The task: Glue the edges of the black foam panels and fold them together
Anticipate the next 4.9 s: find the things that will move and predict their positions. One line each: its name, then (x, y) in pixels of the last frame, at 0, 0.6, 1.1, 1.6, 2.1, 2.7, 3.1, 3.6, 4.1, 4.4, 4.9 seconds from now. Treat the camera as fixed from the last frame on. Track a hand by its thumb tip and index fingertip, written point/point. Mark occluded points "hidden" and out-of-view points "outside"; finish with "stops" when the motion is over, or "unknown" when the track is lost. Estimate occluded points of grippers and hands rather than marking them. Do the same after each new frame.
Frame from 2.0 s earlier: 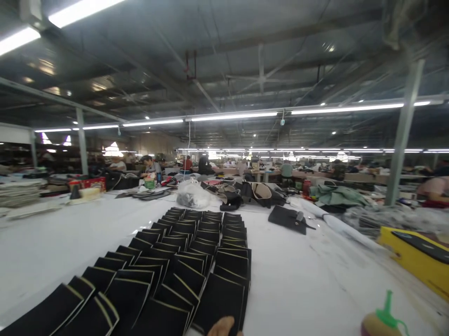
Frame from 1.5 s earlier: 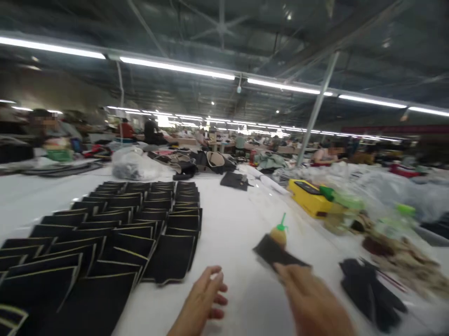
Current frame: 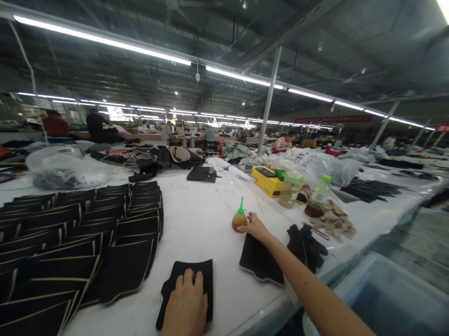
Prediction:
glue squeeze bottle with green nozzle: (240, 220) (252, 210) (268, 245) (241, 257) (232, 262) (236, 257) (237, 263) (236, 274) (233, 289) (239, 266) (241, 262)
black foam panel: (187, 291) (185, 285) stops
left hand: (201, 292)/(201, 273) (204, 297)/(204, 277) (199, 278)/(204, 278) (202, 275)/(211, 269) (202, 278)/(210, 270) (201, 282)/(210, 268) stops
right hand: (239, 223)/(246, 212) (250, 212)/(248, 205) (274, 241)/(269, 235) (239, 264)/(244, 240) (231, 270)/(233, 245) (233, 266)/(238, 242) (235, 270)/(239, 246) (236, 283)/(239, 257) (235, 294)/(236, 264) (239, 274)/(243, 251) (240, 268)/(245, 246)

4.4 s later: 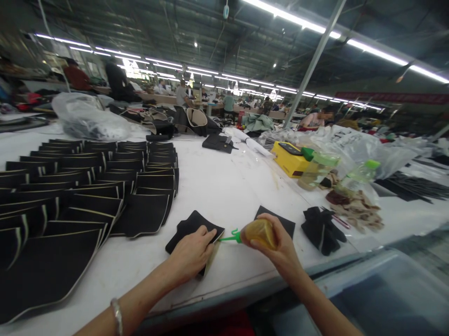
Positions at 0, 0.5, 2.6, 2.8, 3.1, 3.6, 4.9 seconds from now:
glue squeeze bottle with green nozzle: (257, 235) (259, 232) hidden (307, 224) (334, 226) (338, 234) (308, 234)
black foam panel: (195, 239) (195, 238) (139, 221) stops
black foam panel: (276, 227) (276, 227) (276, 227) (276, 227) (276, 227) (285, 238) (233, 225)
left hand: (213, 240)/(218, 231) (212, 240)/(218, 231) (130, 239)/(122, 244) (134, 237)/(137, 249) (242, 240)/(232, 224) (257, 221)/(261, 215) (234, 236)/(234, 234)

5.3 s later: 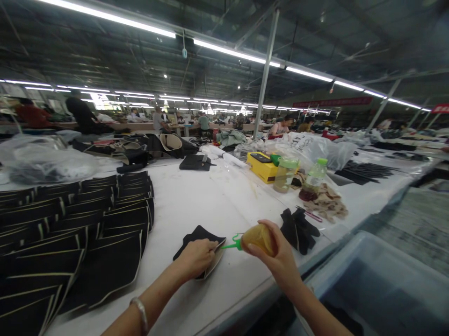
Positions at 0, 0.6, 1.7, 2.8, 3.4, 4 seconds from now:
glue squeeze bottle with green nozzle: (257, 241) (249, 241) (255, 241) (250, 254) stops
right hand: (250, 244)/(259, 224) (240, 244)/(247, 223) (247, 243)/(255, 225) (247, 253)/(251, 234) (248, 258)/(251, 236) (250, 256)/(254, 234)

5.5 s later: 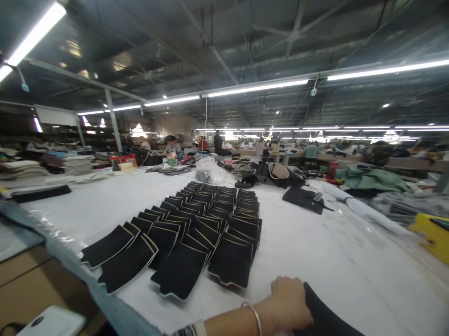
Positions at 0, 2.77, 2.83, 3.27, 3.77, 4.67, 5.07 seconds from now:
black foam panel: (107, 245) hidden (85, 259) outside outside outside outside

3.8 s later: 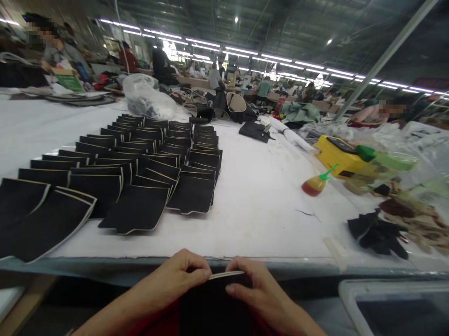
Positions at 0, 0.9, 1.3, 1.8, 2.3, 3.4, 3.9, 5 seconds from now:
black foam panel: (214, 303) (201, 318) (201, 328) (201, 326) (202, 323) (206, 325) (211, 327) (224, 326)
left hand: (211, 274)/(205, 291) (203, 281)/(198, 290) (199, 287)/(198, 296) (207, 275)/(198, 294) (196, 296)/(197, 306) (199, 293)/(205, 305) (210, 287)/(205, 308) (218, 288)/(213, 308)
right hand: (228, 289)/(228, 282) (213, 292)/(209, 289) (210, 294)/(212, 298) (221, 303)/(221, 309) (216, 289)/(216, 296) (214, 286)/(215, 293) (216, 289)/(219, 291) (227, 294)/(230, 292)

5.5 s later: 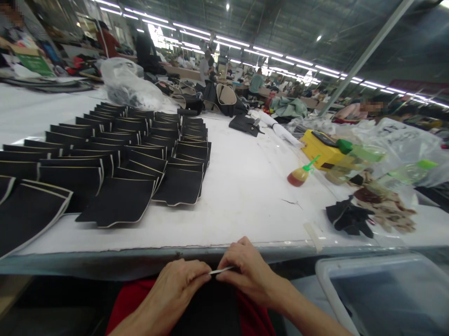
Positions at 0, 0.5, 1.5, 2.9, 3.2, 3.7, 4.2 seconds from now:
black foam panel: (213, 305) (212, 304) (214, 307) (201, 311) (203, 313) (202, 315) (204, 309)
left hand: (212, 272)/(212, 287) (211, 271)/(205, 291) (213, 273)/(200, 291) (196, 276)/(189, 296) (198, 277)/(187, 296) (197, 274)/(188, 291) (190, 285)/(189, 294)
right hand: (217, 279)/(221, 276) (222, 273)/(227, 276) (217, 274)/(225, 279) (198, 282)/(202, 286) (197, 281)/(207, 290) (197, 278)/(208, 289) (197, 286)/(198, 280)

